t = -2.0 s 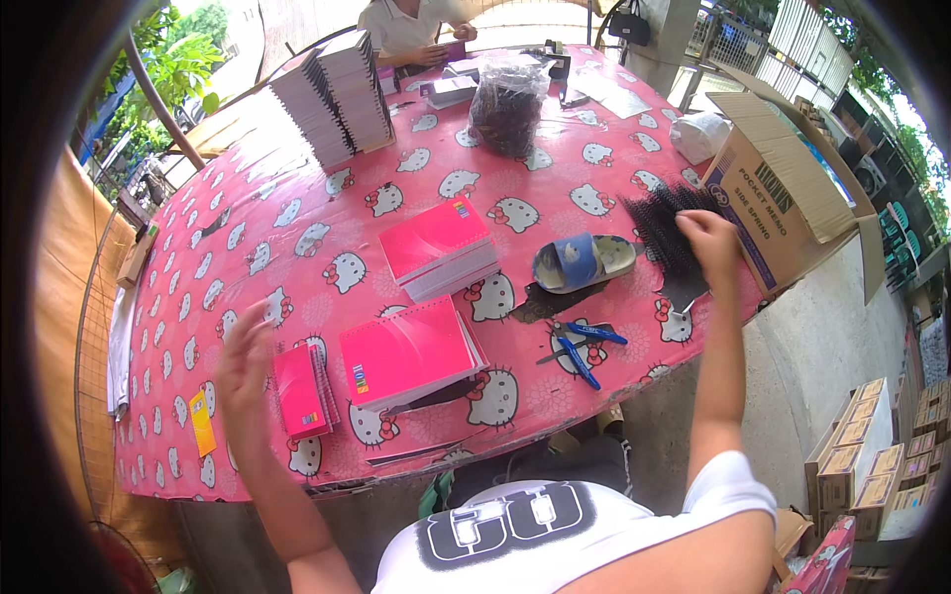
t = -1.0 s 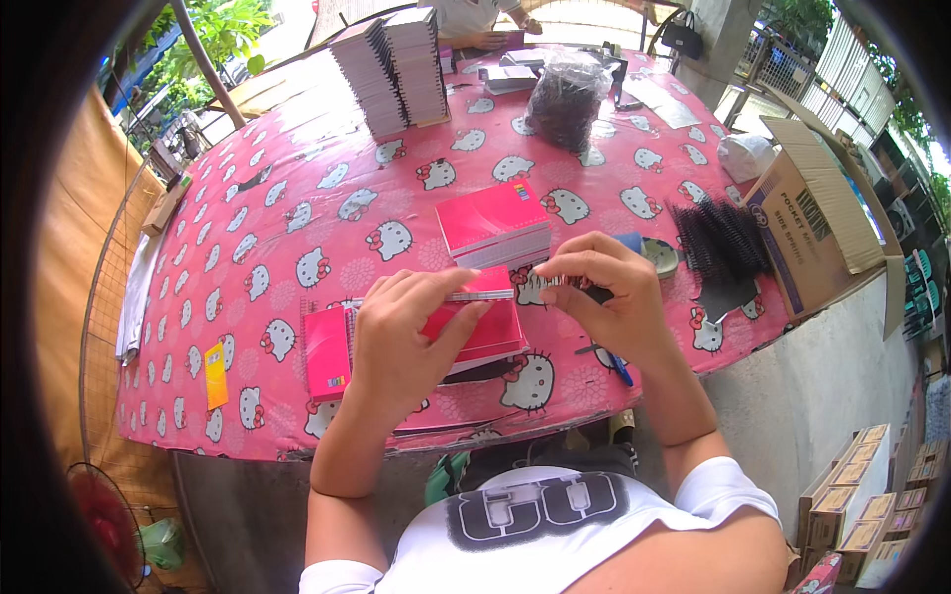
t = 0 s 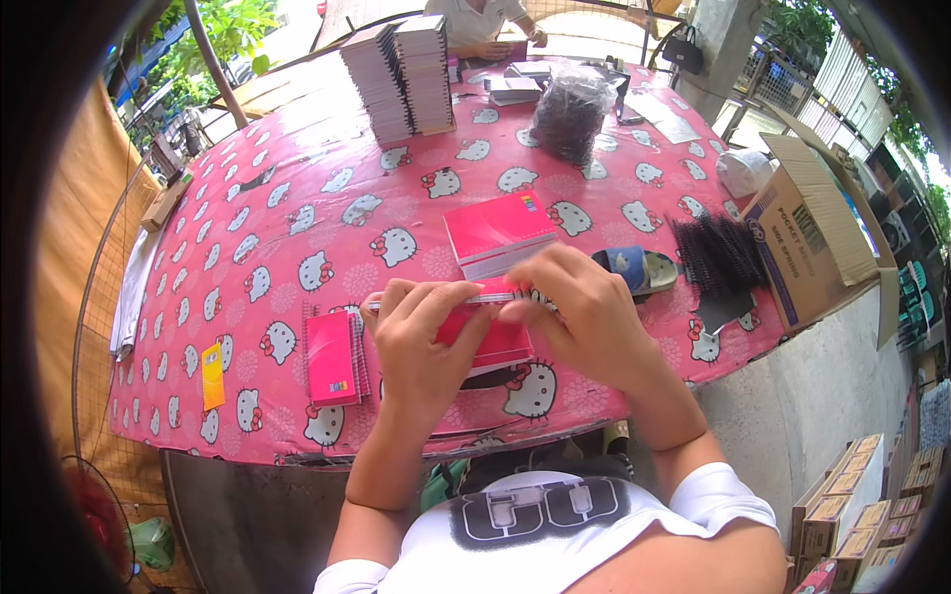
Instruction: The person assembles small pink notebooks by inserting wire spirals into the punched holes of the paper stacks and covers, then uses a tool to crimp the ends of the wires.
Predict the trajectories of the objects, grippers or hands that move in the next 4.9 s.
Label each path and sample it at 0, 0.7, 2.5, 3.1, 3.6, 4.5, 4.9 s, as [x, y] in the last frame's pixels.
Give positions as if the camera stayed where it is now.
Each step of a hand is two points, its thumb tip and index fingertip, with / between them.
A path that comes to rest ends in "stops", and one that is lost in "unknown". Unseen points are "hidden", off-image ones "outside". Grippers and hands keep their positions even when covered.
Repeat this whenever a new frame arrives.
blue and grey slipper: [636, 272] [629, 212] [625, 255] stops
blue-handled pliers: [626, 357] [626, 357] [606, 351] [528, 402] [633, 354] stops
small pink notebook: [467, 310] [483, 316] [458, 311] [465, 313] [302, 357] [334, 359] [334, 359]
small pink notebook: hidden hidden [412, 322] [412, 322] [412, 322] [460, 279] [472, 325]
black wire spiral: [538, 297] [606, 318] [492, 309] [499, 315] [308, 336] hidden hidden
black wire spiral: hidden hidden hidden hidden hidden [675, 234] [581, 288]
left hand: [484, 308]/[472, 288] [510, 311]/[485, 291] [493, 360]/[483, 343] [478, 356]/[475, 351] [264, 288]/[265, 277] [472, 282]/[466, 267] [491, 320]/[487, 301]
right hand: [515, 303]/[521, 287] [626, 238]/[651, 188] [603, 357]/[625, 320] [539, 398]/[515, 388] [634, 321]/[649, 305] [668, 227]/[665, 216] [558, 302]/[557, 278]

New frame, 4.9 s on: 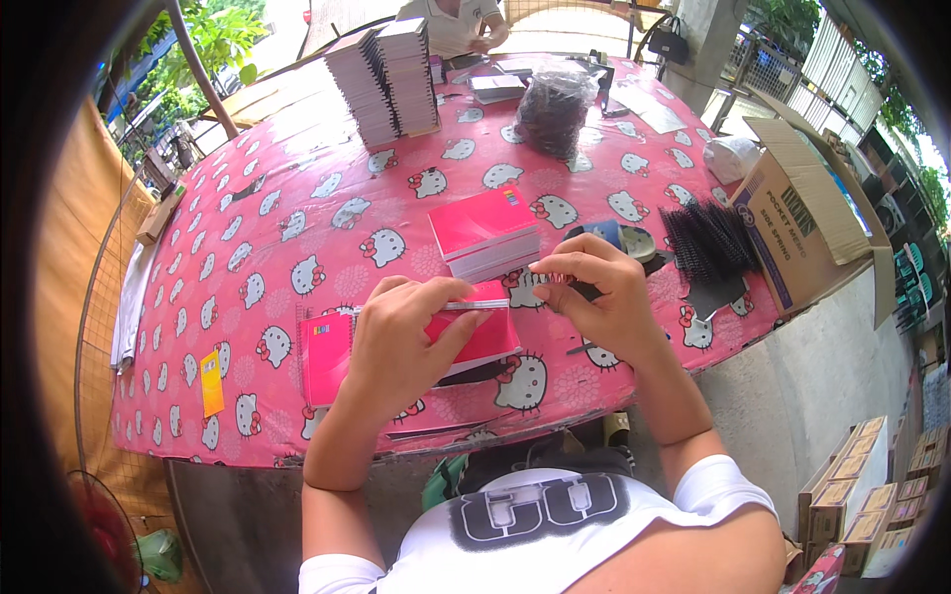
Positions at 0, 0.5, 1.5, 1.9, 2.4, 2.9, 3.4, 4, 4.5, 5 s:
blue and grey slipper: [617, 242] [617, 242] [617, 242] [605, 243] [580, 243] [609, 250] [499, 233] [500, 239] [606, 243] [606, 243]
blue-handled pliers: [623, 342] [623, 342] [623, 342] [623, 342] [623, 342] [623, 342] [623, 342] [623, 342] [623, 342] [515, 385]
small pink notebook: [453, 318] [449, 317] [453, 319] [457, 318] [457, 325] [458, 325] [437, 335] [440, 339] [418, 315] [446, 317]
black wire spiral: [562, 278] [526, 296] [506, 304] [578, 310] [562, 319] [530, 321] [449, 316] [450, 316] [439, 302] [475, 320]
left hand: [474, 313]/[468, 295] [471, 306]/[457, 289] [475, 310]/[461, 295] [483, 316]/[469, 291] [489, 315]/[466, 296] [497, 313]/[473, 281] [442, 303]/[421, 276] [393, 291]/[400, 271] [449, 336]/[424, 337] [480, 349]/[470, 344]
right hand: [540, 293]/[537, 269] [527, 295]/[519, 279] [500, 304]/[506, 278] [627, 273]/[633, 236] [610, 265]/[612, 243] [581, 250]/[568, 211] [545, 240]/[536, 211] [519, 236]/[500, 206] [615, 295]/[632, 267] [524, 390]/[531, 347]

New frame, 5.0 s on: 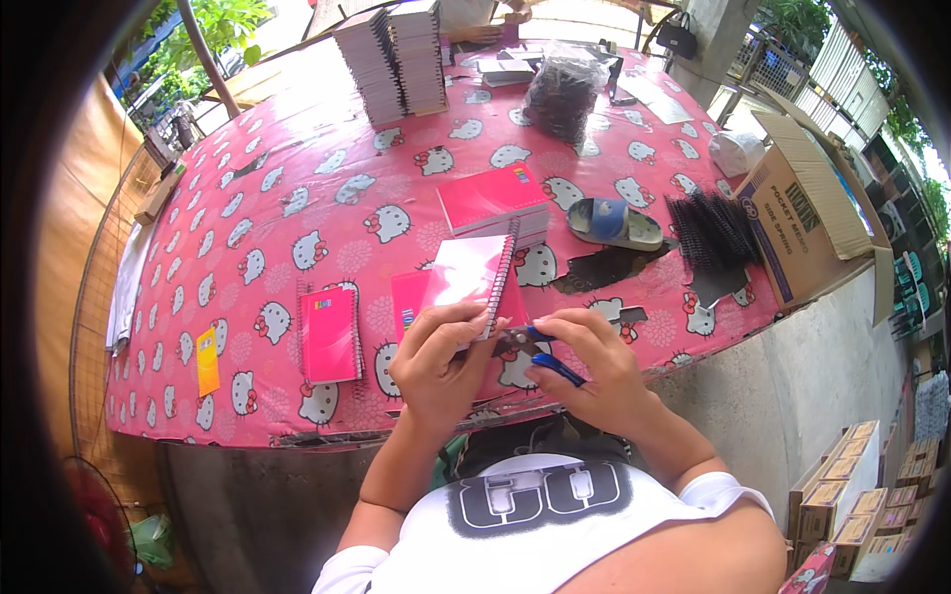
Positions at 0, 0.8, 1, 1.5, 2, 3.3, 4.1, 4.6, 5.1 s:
blue and grey slipper: [614, 224] [614, 224] [614, 224] [614, 224] [614, 224] [614, 224] [614, 224] [618, 179] [542, 205]
blue-handled pliers: [541, 350] [608, 322] stops
small pink notebook: [467, 282] [322, 339] stops
small pink notebook: [410, 297] [410, 297] [410, 297] [465, 273] [464, 273] [483, 275] [478, 278] [482, 282] [478, 274]
black wire spiral: [499, 284] [298, 324] stops
black wire spiral: hidden hidden hidden [650, 232] [586, 244] [567, 253] [533, 263] [590, 279] [580, 263]
left hand: [493, 322]/[484, 316] [290, 340]/[282, 353] [380, 260]/[377, 252] [468, 259]/[460, 253] [489, 260]/[474, 250] [507, 269]/[498, 247] [497, 276]/[486, 257] [501, 286]/[481, 258] [496, 269]/[481, 228]
right hand: [535, 366]/[545, 321] [611, 290]/[629, 274] [673, 226]/[692, 229] [656, 238]/[652, 220] [558, 255]/[557, 231] [548, 262]/[553, 240] [525, 258]/[533, 245] [630, 219]/[639, 191] [574, 234]/[567, 200]

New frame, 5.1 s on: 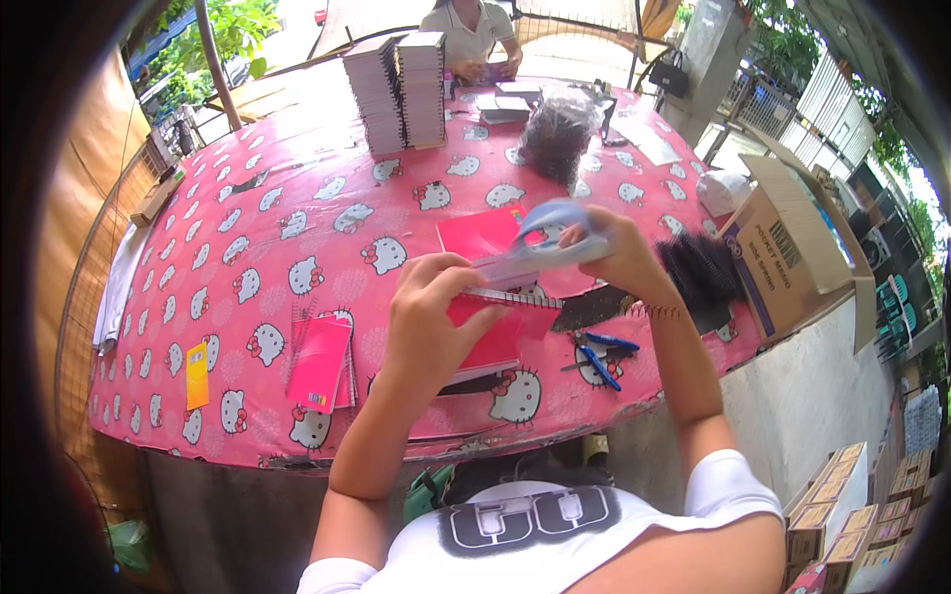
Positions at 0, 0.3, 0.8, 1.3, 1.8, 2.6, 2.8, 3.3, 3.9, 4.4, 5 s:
blue and grey slipper: [538, 248] [591, 235] [524, 263] [510, 253] [608, 257] [611, 270] stops
blue-handled pliers: [597, 353] [597, 353] [597, 353] [597, 353] [597, 353] [523, 387] [548, 371] [592, 362] stops
small pink notebook: [478, 312] [468, 321] [485, 337] [474, 338] [438, 303] [473, 313] [441, 317] [325, 351] [322, 338] stops
small pink notebook: hidden hidden hidden hidden hidden [478, 332] [478, 332] [478, 332] [465, 321] [476, 310] [472, 315]
black wire spiral: [572, 304] [519, 298] [513, 316] [496, 319] [473, 285] [499, 317] [462, 305] hidden hidden [340, 344] [340, 344]
black wire spiral: hidden hidden hidden hidden hidden hidden hidden [667, 271] [659, 256] [568, 301] [535, 310]
left hand: [492, 307]/[481, 268] [454, 299]/[436, 275] [459, 311]/[450, 285] [443, 322]/[433, 284] [450, 314]/[432, 301] [482, 360]/[485, 353] [421, 346]/[415, 337] [335, 323]/[340, 297] [465, 309]/[464, 291] [485, 324]/[478, 308] [484, 324]/[477, 306]
right hand: [566, 276]/[561, 243] [567, 269]/[554, 239] [559, 271]/[552, 244] [529, 275]/[520, 246] [624, 288]/[638, 267] [536, 399]/[524, 379] [562, 380]/[552, 363] [659, 265]/[672, 259] [658, 248]/[658, 233] [547, 312]/[540, 287] [516, 319]/[524, 303]

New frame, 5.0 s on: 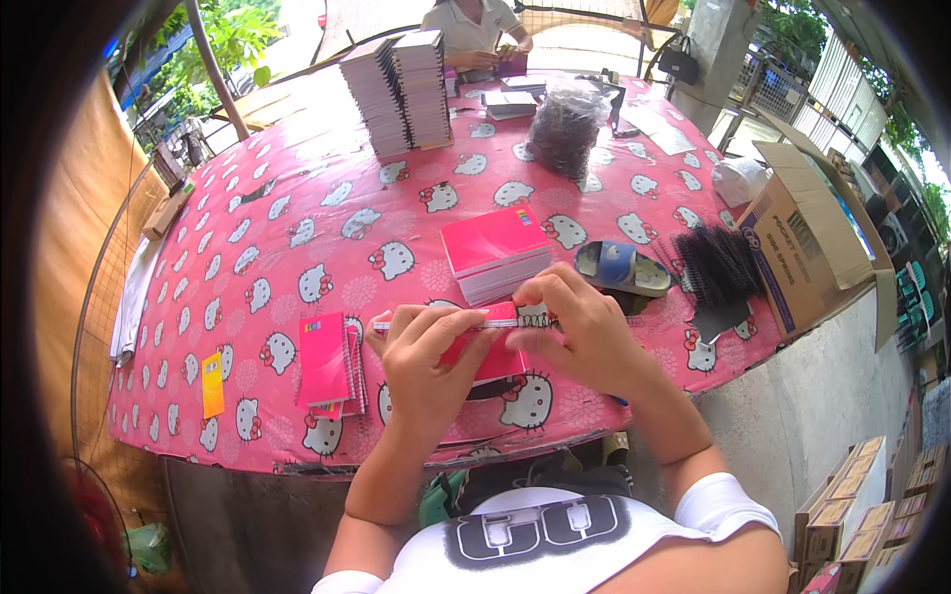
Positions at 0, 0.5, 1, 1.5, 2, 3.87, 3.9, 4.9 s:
blue and grey slipper: [623, 269] [623, 269] [610, 230] [620, 242] [496, 266] [605, 293] stops
blue-handled pliers: [603, 365] [603, 365] [603, 365] [603, 365] [603, 365] [561, 356] [582, 341] [600, 374]
small pink notebook: [458, 336] [475, 344] [480, 341] [487, 337] [476, 347] [367, 332] [335, 334] [318, 365]
small pink notebook: hidden hidden hidden hidden hidden [464, 353] [464, 353] [469, 329]
black wire spiral: [538, 318] [532, 332] [569, 333] [509, 317] [489, 324] [305, 312] [303, 312] [295, 365]
left hand: [486, 333]/[477, 315] [499, 338]/[489, 321] [510, 335]/[488, 311] [489, 324]/[464, 291] [440, 334]/[424, 295] [314, 360]/[302, 377] [302, 364]/[293, 379] [478, 318]/[473, 304]
right hand: [518, 327]/[526, 310] [528, 321]/[532, 298] [630, 267]/[634, 247] [577, 274]/[569, 247] [539, 286]/[527, 250] [557, 381]/[567, 344] [571, 370]/[585, 337] [601, 298]/[597, 278]

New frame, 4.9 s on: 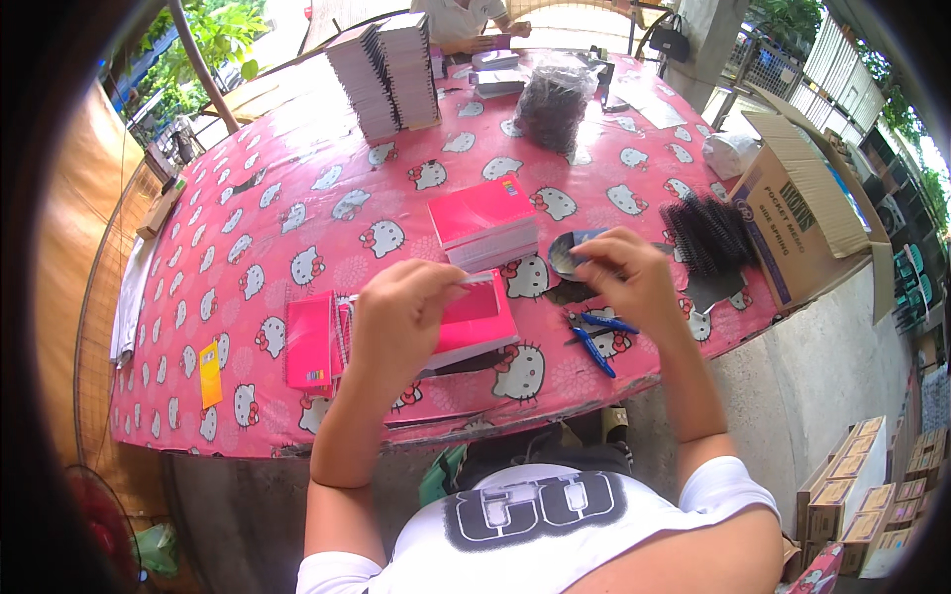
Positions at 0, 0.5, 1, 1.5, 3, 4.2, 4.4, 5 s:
blue and grey slipper: [576, 252] [576, 252] [576, 252] [576, 252] [597, 238] [518, 248] [515, 241] [596, 283]
small pink notebook: [453, 298] [450, 307] [450, 314] [451, 313] [474, 308] [464, 314] [468, 310] [479, 311]
black wire spiral: [594, 264] [546, 289] [528, 293] [531, 291] [567, 305] [514, 301] [521, 292] [505, 286]
left hand: [463, 288]/[457, 273] [471, 301]/[463, 284] [473, 305]/[452, 286] [475, 303]/[454, 285] [502, 307]/[485, 273] [431, 290]/[418, 266] [436, 288]/[427, 267] [467, 302]/[455, 283]
right hand: [588, 265]/[583, 245] [524, 303]/[521, 283] [517, 301]/[515, 287] [523, 297]/[521, 285] [617, 265]/[627, 237] [557, 263]/[534, 233] [550, 264]/[535, 227] [628, 278]/[639, 243]

